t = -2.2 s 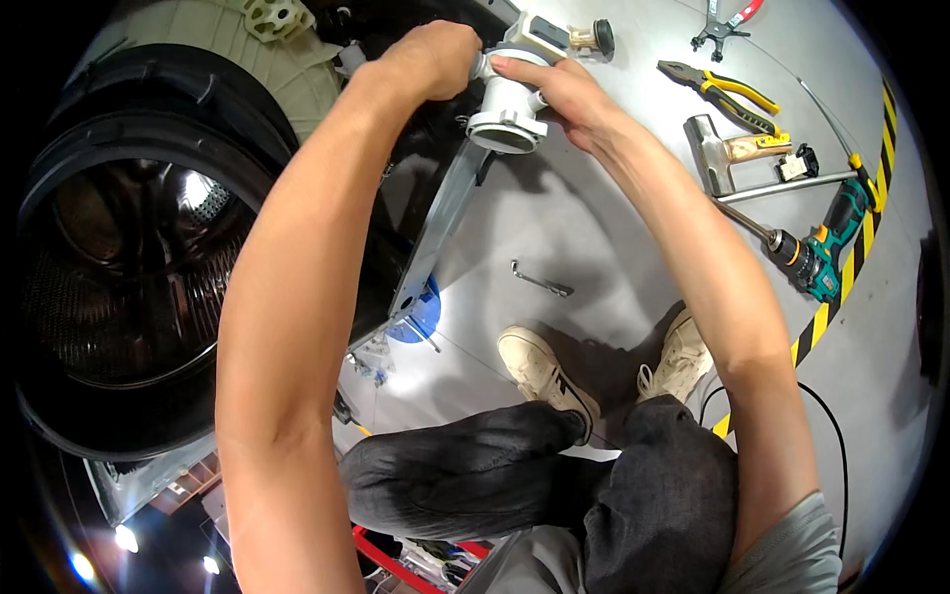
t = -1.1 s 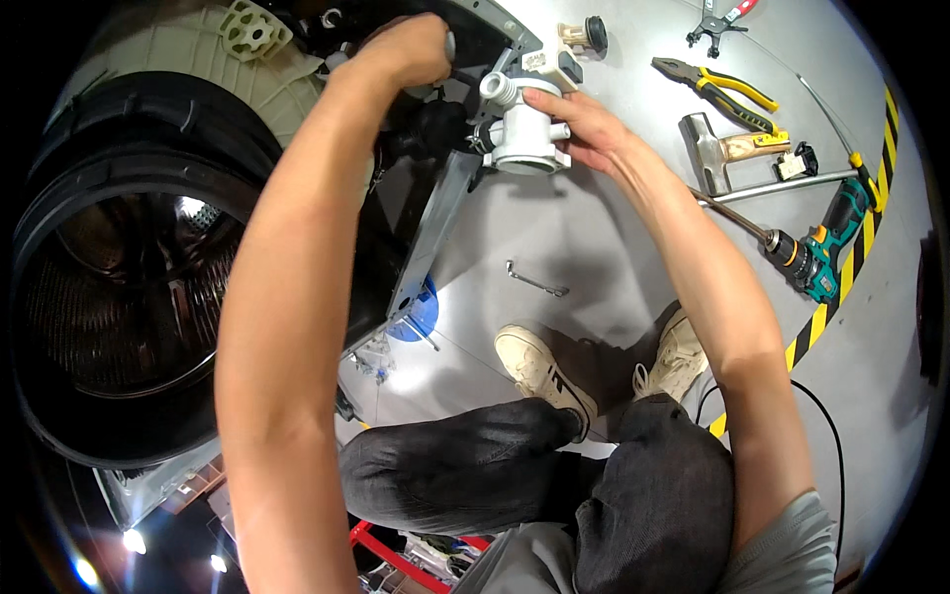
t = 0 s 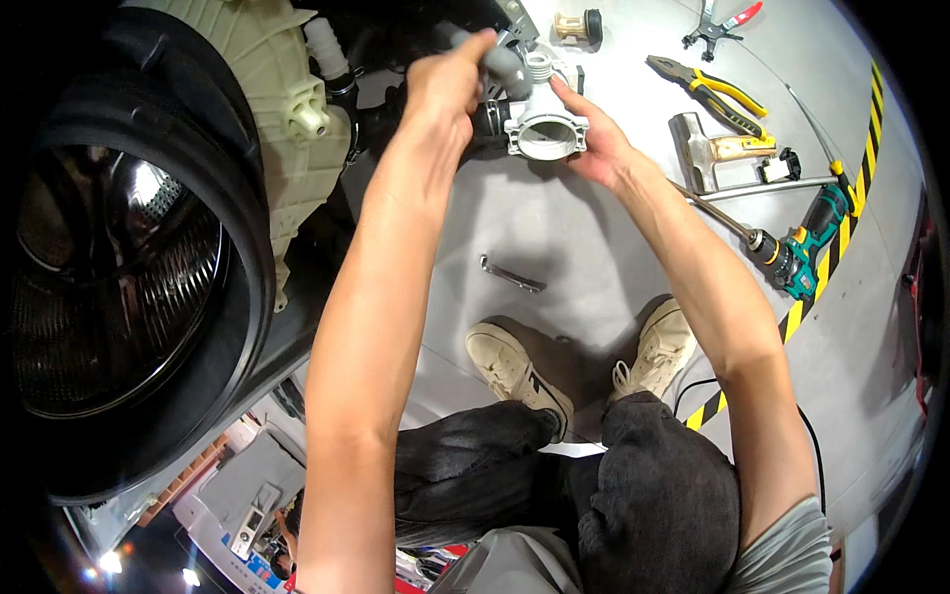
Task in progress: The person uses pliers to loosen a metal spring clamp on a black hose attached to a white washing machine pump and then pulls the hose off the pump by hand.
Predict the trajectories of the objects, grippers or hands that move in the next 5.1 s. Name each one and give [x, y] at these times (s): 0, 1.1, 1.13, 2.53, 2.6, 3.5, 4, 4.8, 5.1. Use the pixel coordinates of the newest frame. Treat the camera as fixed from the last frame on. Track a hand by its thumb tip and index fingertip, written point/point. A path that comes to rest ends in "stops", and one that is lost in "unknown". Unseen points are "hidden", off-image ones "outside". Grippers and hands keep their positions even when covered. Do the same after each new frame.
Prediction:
white washing machine pump: [545, 113] [557, 94] [552, 92] [555, 129] [555, 129] [550, 131] [551, 130] [554, 132] [521, 151]
yellow and black pliers: [705, 86] [716, 83] [709, 85] [516, 61] [515, 64] [506, 69] [511, 64] [534, 65] [532, 65]
gray corrugated drain hose: [502, 64] [531, 19] stops
left hand: [479, 29]/[481, 59] [549, 129]/[528, 140] [558, 130]/[540, 136] [536, 153]/[516, 143] [536, 152]/[517, 143] [544, 150]/[511, 135] [543, 147]/[501, 138] [542, 152]/[517, 138] [505, 152]/[455, 162]
right hand: [552, 79]/[526, 94] [736, 123]/[748, 84] [733, 122]/[744, 83] outside outside outside outside [599, 9]/[560, 1] [597, 9]/[557, 3]

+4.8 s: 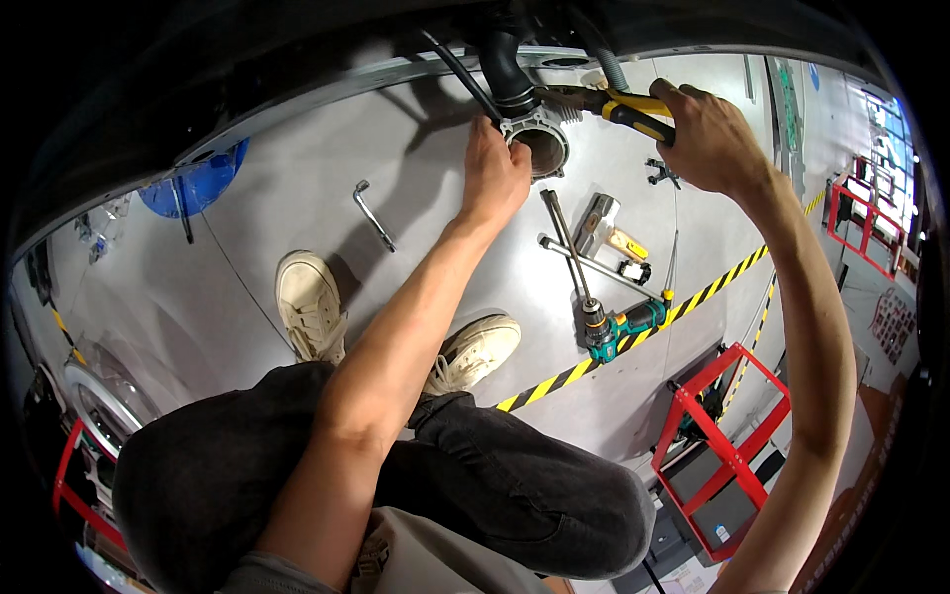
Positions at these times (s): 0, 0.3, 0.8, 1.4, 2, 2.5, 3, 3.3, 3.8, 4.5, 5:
white washing machine pump: [542, 140] [542, 140] [535, 138] [536, 135] [526, 144] [520, 145] [522, 145] [521, 145] [522, 145] [517, 146] [510, 145]
yellow and black pliers: [612, 104] [615, 105] [609, 99] [611, 90] [605, 112] [610, 106] [595, 107] [593, 100] [598, 98] [596, 114] [593, 110]
metal spring clamp: [517, 99] [520, 101] [517, 96] [508, 90] [506, 96] [506, 96] [506, 96] [504, 93] [505, 95] [501, 99] [495, 99]
left hand: [518, 143]/[503, 113] [523, 126]/[476, 90] [525, 144]/[495, 125] [505, 151]/[506, 128] [492, 136]/[491, 117] [492, 132]/[481, 119] [491, 132]/[478, 115] [490, 132]/[477, 114] [489, 137]/[477, 113] [480, 138]/[470, 121] [484, 142]/[479, 131]
right hand: [680, 129]/[663, 96] [682, 130]/[663, 96] [681, 131]/[664, 95] [675, 116]/[652, 77] [675, 148]/[656, 99] [672, 153]/[655, 94] [658, 149]/[648, 93] [661, 133]/[645, 90] [663, 117]/[647, 84] [662, 149]/[649, 114] [659, 150]/[645, 110]

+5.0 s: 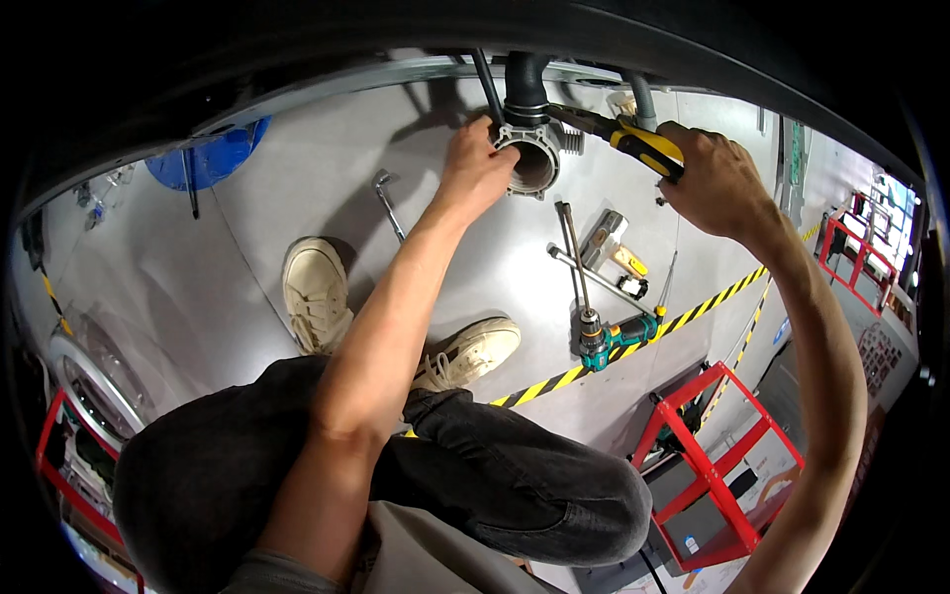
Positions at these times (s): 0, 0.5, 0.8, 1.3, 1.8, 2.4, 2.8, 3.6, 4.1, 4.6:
white washing machine pump: [534, 156] [500, 144] [513, 153] [517, 156] [492, 156] [503, 152] [501, 155] [488, 155] stops
yellow and black pliers: [620, 135] [601, 124] [612, 130] [617, 127] [601, 129] [598, 130] [598, 125] [594, 132] [596, 141] [592, 141]
metal spring clamp: [527, 110] [513, 99] [515, 105] [514, 100] [500, 101] [501, 94] [494, 96] [496, 106] stops
left hand: [510, 151]/[505, 139] [471, 145]/[484, 126] [477, 150]/[486, 123] [478, 152]/[491, 125] [452, 150]/[458, 128] [458, 154]/[457, 123] [489, 144]/[487, 138] [448, 145]/[454, 109] [447, 145]/[456, 109] [444, 148]/[466, 117]
right hand: [678, 181]/[669, 142] [650, 166]/[627, 136] [661, 170]/[643, 134] [679, 173]/[675, 150] [646, 181]/[630, 149] [642, 184]/[626, 154] [651, 180]/[643, 148] [627, 176]/[635, 141] [629, 186]/[623, 132] [633, 201]/[619, 155]

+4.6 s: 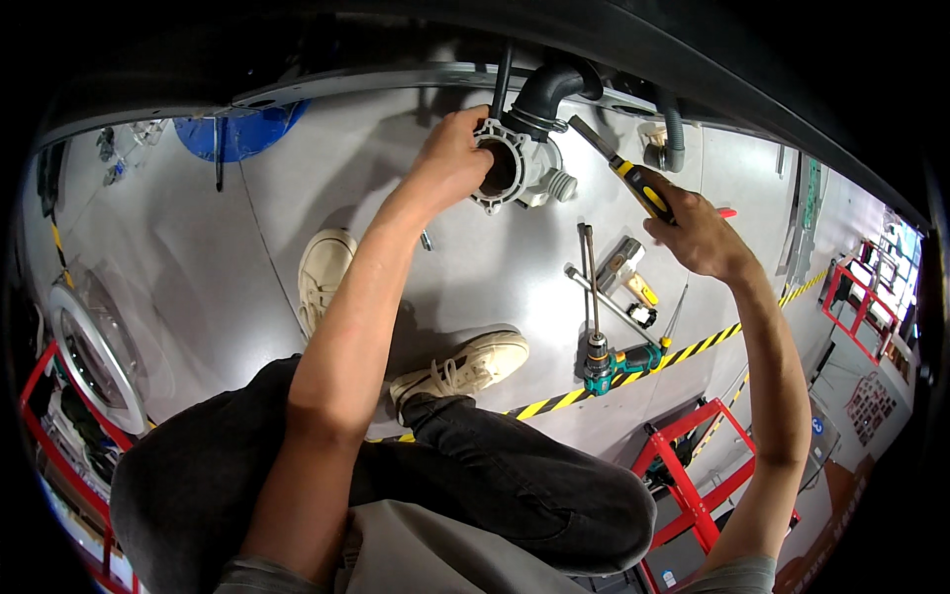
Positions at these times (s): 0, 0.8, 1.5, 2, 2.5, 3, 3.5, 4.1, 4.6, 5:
white washing machine pump: [518, 166] [516, 165] [517, 167] [525, 170] [547, 176] [511, 173] [521, 178] [538, 184] [563, 176] [576, 160]
yellow and black pliers: [623, 166] [619, 157] [620, 160] [627, 163] [645, 159] [624, 168] [622, 173] [626, 170] [667, 192] [667, 239]
metal spring clamp: [537, 120] [533, 118] [530, 117] [532, 119] [551, 119] [528, 123] [527, 131] [556, 124] stops
left hand: [481, 154]/[504, 128] [477, 155]/[506, 126] [484, 142]/[501, 119] [474, 146]/[493, 126] [508, 156]/[508, 142] [479, 149]/[478, 143] [486, 159]/[488, 137] [507, 163]/[503, 143] [547, 170]/[545, 155] [546, 161]/[550, 144]
right hand: [657, 228]/[647, 183] [651, 203]/[635, 151] [647, 203]/[636, 163] [664, 210]/[660, 181] [696, 217]/[703, 194] [672, 219]/[663, 191] [665, 235]/[658, 200] [670, 234]/[662, 209] [669, 255]/[667, 249] [650, 288]/[649, 268]

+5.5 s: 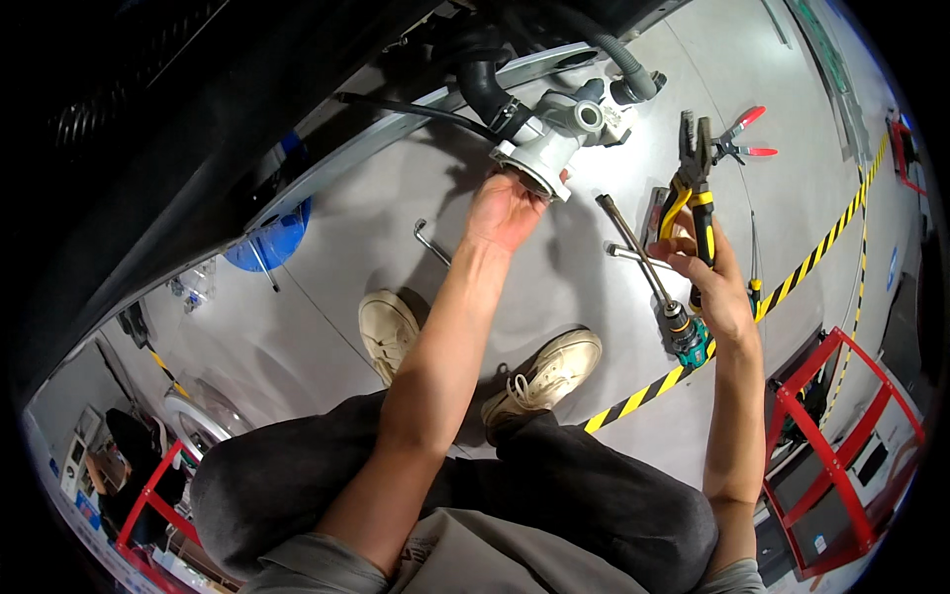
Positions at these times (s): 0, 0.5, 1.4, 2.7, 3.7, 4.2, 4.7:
yellow and black pliers: [693, 190] [609, 130] [590, 116] [607, 110] [604, 109] [595, 106] [597, 115]
metal spring clamp: [508, 114] [508, 114] [518, 107] [522, 100] [519, 96] stops
right hand: [675, 257]/[675, 202] [666, 188]/[649, 104] [640, 164]/[628, 95] [662, 156]/[642, 99] [646, 168]/[639, 129] [650, 164]/[638, 102] [632, 183]/[626, 144]

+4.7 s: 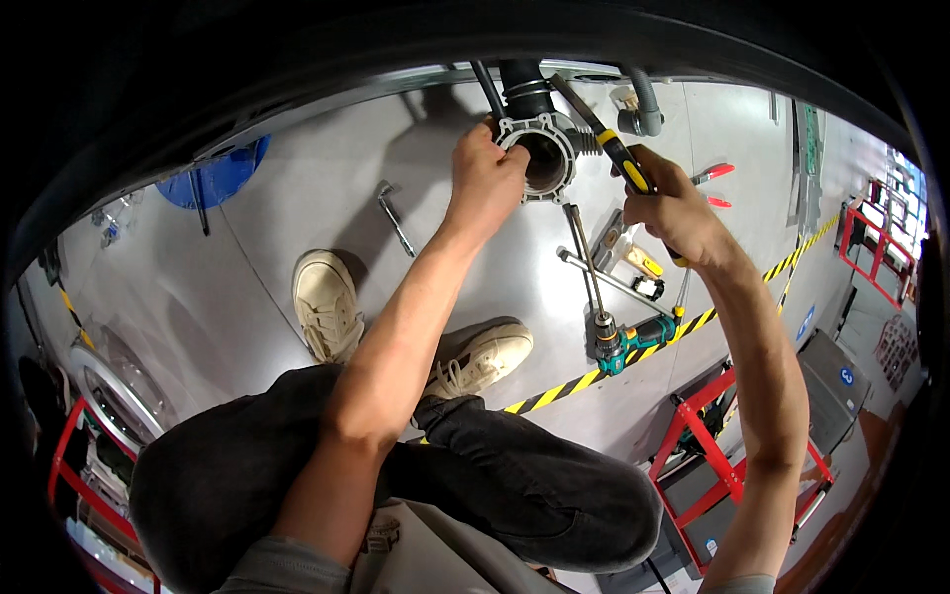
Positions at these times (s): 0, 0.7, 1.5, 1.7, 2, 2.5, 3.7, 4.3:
white washing machine pump: [545, 154] [553, 154] [549, 153] [551, 155] [553, 155] [548, 159] [533, 144] [574, 139]
yellow and black pliers: [607, 138] [607, 135] [596, 129] [593, 122] [605, 114] [591, 104] [622, 212] [641, 222]
metal spring clamp: [528, 89] [531, 84] [526, 79] [527, 74] [530, 65] [517, 68] [506, 72] [506, 72]
left hand: [511, 151]/[519, 131] [523, 146]/[523, 127] [521, 150]/[506, 119] [518, 148]/[512, 122] [519, 146]/[519, 127] [530, 159]/[526, 132] [508, 150]/[512, 127] [452, 138]/[453, 117]
right hand: [625, 210]/[619, 170] [623, 205]/[635, 156] [610, 199]/[622, 151] [617, 190]/[633, 138] [615, 179]/[611, 153] [612, 166]/[636, 113] [641, 221]/[645, 205] [569, 125]/[540, 125]

